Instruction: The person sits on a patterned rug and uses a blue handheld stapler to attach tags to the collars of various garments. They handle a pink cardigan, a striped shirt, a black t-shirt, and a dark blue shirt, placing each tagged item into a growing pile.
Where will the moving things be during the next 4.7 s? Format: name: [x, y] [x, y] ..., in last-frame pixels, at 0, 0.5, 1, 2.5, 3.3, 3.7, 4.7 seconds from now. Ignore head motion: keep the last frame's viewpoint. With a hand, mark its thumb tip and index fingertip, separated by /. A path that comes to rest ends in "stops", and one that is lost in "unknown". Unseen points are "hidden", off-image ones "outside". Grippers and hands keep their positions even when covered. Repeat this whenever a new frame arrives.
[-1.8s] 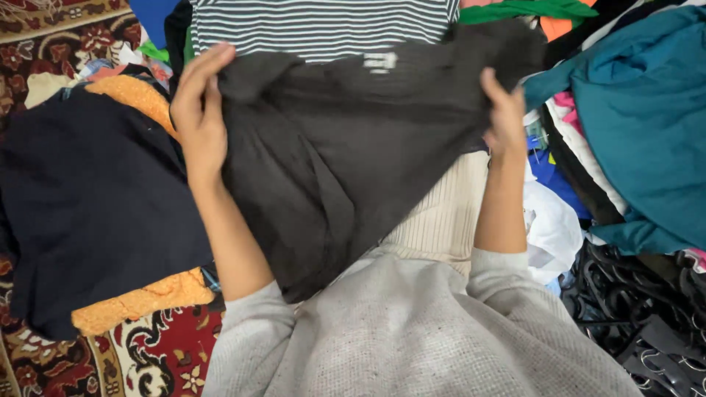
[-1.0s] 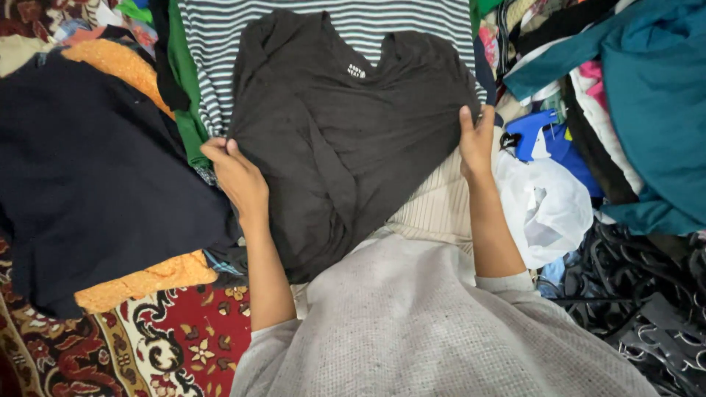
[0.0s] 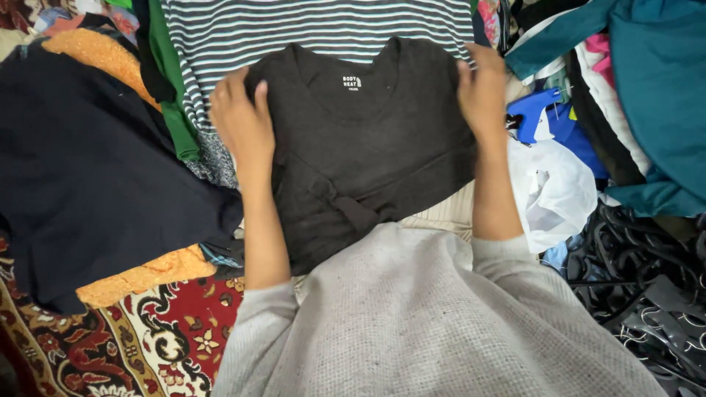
black long-sleeved t-shirt: [359, 154] [350, 148] [353, 155] [326, 135] stops
black and white striped tag: hidden hidden hidden hidden [507, 119] [442, 130] [411, 136]
blue tagging gun: [534, 111] [534, 111] [534, 111] [534, 111] [534, 111] [534, 111] [560, 101]
left hand: [262, 82]/[244, 69] [238, 39]/[234, 47] [312, 79]/[295, 57] [335, 88]/[314, 64] [399, 106]/[399, 96] [428, 132]/[419, 110] [409, 135]/[402, 130]
right hand: [464, 63]/[465, 45] [442, 26]/[443, 30] [398, 68]/[398, 47] [526, 190]/[539, 180] [510, 137]/[517, 130] [449, 141]/[450, 131] [536, 116]/[567, 106]

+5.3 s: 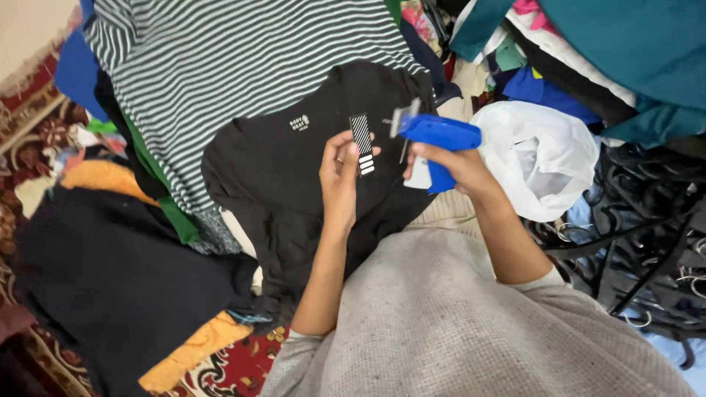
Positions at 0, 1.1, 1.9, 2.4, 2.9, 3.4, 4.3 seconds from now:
black long-sleeved t-shirt: [309, 176] [309, 176] [334, 182] stops
black and white striped tag: [362, 143] [374, 154] [327, 126] [323, 124] [319, 125] [321, 129] [319, 132]
blue tagging gun: [438, 143] [394, 159] [341, 125] [338, 124] [334, 126] stops
left hand: [352, 147]/[352, 134] [348, 158]/[350, 153] [300, 107]/[296, 110] [298, 108]/[295, 112] [296, 112]/[295, 112] [304, 117]/[304, 117] [304, 116]/[300, 121]
right hand: [413, 151]/[411, 147] [369, 169]/[374, 158] [322, 122]/[330, 124] [318, 120]/[325, 122] [314, 122]/[322, 125] [310, 125]/[321, 125] [314, 112]/[318, 128]

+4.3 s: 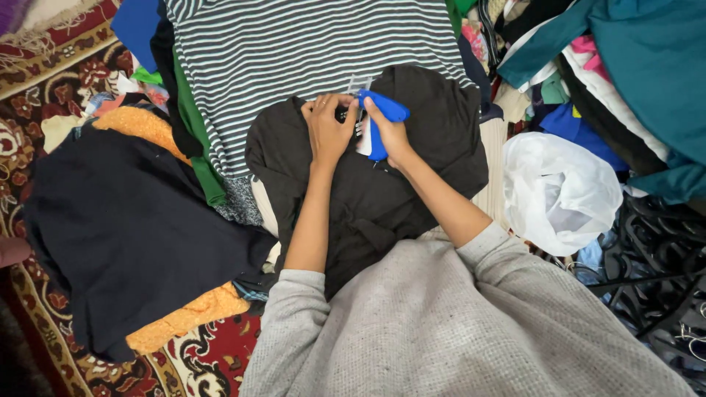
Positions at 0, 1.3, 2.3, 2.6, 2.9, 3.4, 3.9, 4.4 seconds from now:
black long-sleeved t-shirt: [359, 180] [378, 167] [360, 175] [361, 171] [362, 171] [366, 174] [347, 144] [349, 148]
black and white striped tag: [359, 124] [362, 113] [354, 106] [363, 104] [369, 120] [357, 67] stops
blue tagging gun: [379, 119] [529, 117] stops
left hand: [357, 101]/[353, 105] [356, 96]/[351, 101] [266, 116]/[252, 114] [261, 116]/[256, 125] [261, 116]/[256, 126] [259, 119]/[255, 124] [173, 41]/[182, 49] [274, 132]/[257, 120]
right hand: [367, 100]/[365, 117] [517, 129]/[542, 123] [349, 134]/[350, 109] [370, 124]/[368, 119] [380, 144]/[378, 143] [428, 81]/[434, 62] [448, 9]/[443, 4] [425, 120]/[430, 96]

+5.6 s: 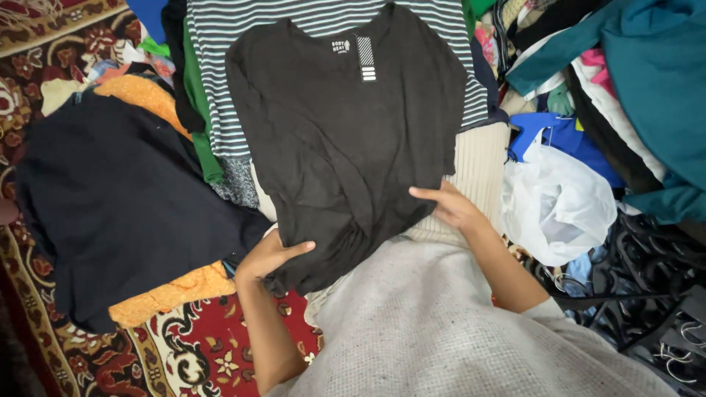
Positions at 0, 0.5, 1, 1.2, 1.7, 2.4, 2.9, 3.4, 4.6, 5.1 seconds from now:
black long-sleeved t-shirt: [344, 143] [346, 149] [382, 176] [380, 167] [356, 142] outside outside [328, 18] [293, 53] [293, 53]
left hand: [316, 241]/[313, 226] [293, 245]/[291, 217] [293, 252]/[302, 234] [275, 224]/[271, 187] [258, 93]/[257, 71] outside [231, 54]/[216, 27] [238, 96]/[239, 81] [210, 223]/[206, 226] [222, 233]/[228, 227]
right hand: [406, 189]/[407, 174] [395, 213]/[391, 195] [524, 146]/[518, 122] [508, 160]/[516, 95] [487, 54]/[484, 10] outside [433, 34]/outside [438, 66]/[438, 54] [274, 169]/[255, 161] [225, 188]/[230, 191]

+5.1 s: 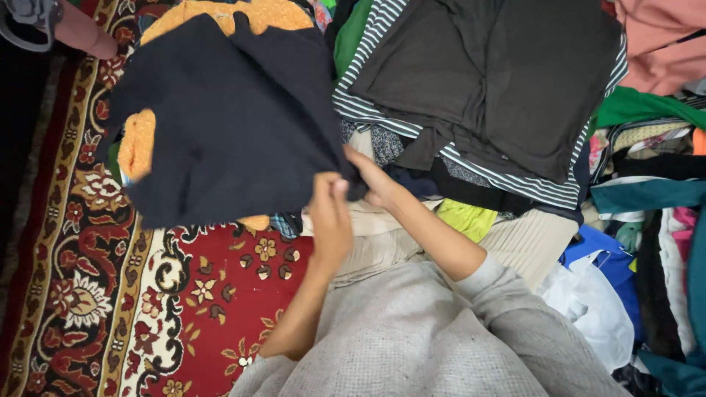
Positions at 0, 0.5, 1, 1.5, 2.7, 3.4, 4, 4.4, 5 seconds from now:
dark blue shirt: [226, 121] [253, 132] [267, 150] [405, 207] [505, 145] [468, 186] [464, 202] [467, 215] [457, 218]
left hand: [337, 181]/[340, 179] [204, 175]/[179, 172] [203, 162]/[198, 171] [253, 192]/[245, 172] [322, 136]/[317, 129] [343, 141]/[337, 127] [450, 143]/[465, 132] [451, 160]/[432, 155] [419, 182]/[424, 137]
right hand: [338, 144]/[331, 150] [350, 180]/[343, 156] [370, 213]/[349, 186] [575, 231]/[573, 222] [585, 242]/[593, 221] [550, 233]/[558, 233] [497, 173]/[497, 157] [505, 191]/[504, 196] [509, 191]/[528, 167]

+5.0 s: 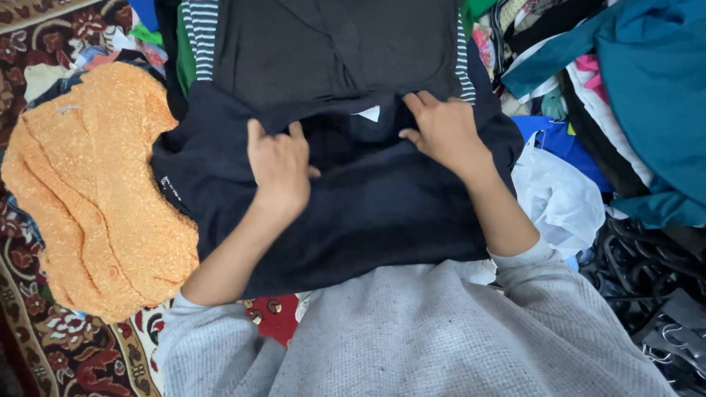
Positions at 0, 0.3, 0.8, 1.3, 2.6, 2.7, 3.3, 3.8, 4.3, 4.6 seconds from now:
dark blue shirt: [353, 198] [351, 213] [351, 214] [338, 176] [348, 178] [347, 168] stops
left hand: [314, 176]/[292, 132] [319, 184]/[286, 171] [291, 209]/[266, 185] [278, 87]/[271, 45] [344, 131]/[343, 105] [344, 132]/[342, 105] [424, 183]/[435, 173] [469, 257]/[468, 249] [454, 245]/[455, 246] [442, 191]/[454, 187]
right hand: [404, 135]/[408, 103] [421, 157]/[427, 138] [417, 153]/[434, 149] [383, 74]/[383, 57] [392, 138]/[389, 121] [418, 137]/[413, 130] [507, 170]/[504, 171] [440, 214]/[436, 204] [444, 216]/[439, 201] [518, 166]/[510, 158]

